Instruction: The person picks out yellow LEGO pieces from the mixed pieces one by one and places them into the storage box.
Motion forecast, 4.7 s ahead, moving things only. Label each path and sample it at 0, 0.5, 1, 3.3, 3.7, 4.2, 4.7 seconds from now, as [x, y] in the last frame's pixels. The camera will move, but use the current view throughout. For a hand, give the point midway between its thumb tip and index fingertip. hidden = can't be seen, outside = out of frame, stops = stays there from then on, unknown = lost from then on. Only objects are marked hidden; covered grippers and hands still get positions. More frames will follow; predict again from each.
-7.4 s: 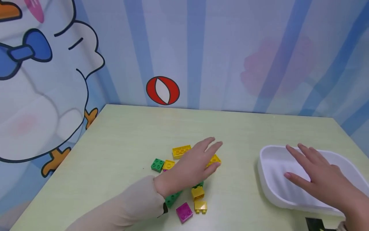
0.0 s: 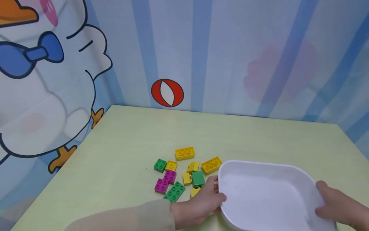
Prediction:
left hand: [221, 181] [221, 180] [219, 176] [210, 209] [209, 209] [210, 211] [206, 204]

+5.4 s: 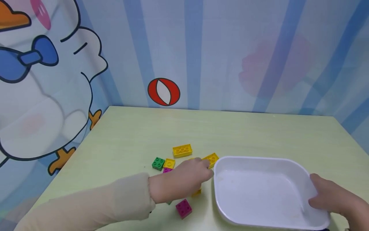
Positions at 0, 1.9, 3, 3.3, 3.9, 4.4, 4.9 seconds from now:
left hand: [205, 177] [237, 174] [239, 176] [237, 177] [234, 176] [234, 176] [238, 179]

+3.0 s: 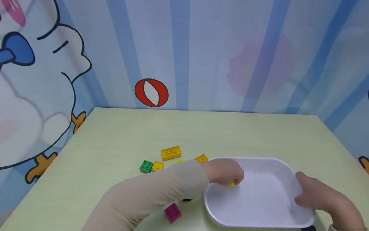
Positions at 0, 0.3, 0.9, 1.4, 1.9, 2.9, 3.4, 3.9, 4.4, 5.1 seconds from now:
small yellow LEGO brick: [232, 184] [229, 185] [227, 184] [227, 184] [225, 181] stops
left hand: [227, 176] [225, 177] [223, 176] [222, 176] [227, 179] [205, 177] [193, 184] [191, 189] [189, 194] [187, 196]

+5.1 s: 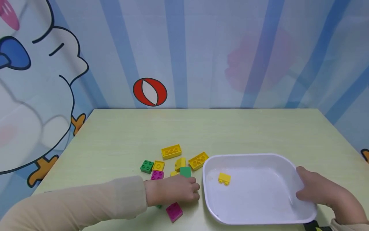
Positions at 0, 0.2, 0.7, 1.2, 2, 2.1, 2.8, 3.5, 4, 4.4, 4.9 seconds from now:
small yellow LEGO brick: hidden hidden hidden [186, 198] [192, 194] [194, 193] [214, 178] [233, 186] [235, 189] [232, 192] [227, 194]
left hand: [188, 195] [188, 195] [188, 196] [190, 195] [193, 192] [194, 192] [212, 178] [228, 180] [229, 182] [226, 184] [222, 186]

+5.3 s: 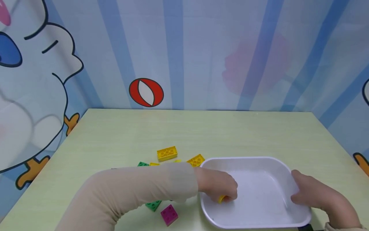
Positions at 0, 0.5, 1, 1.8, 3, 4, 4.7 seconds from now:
left hand: [217, 190] [216, 190] [216, 191] [218, 188] [205, 178] [173, 177] [177, 180]

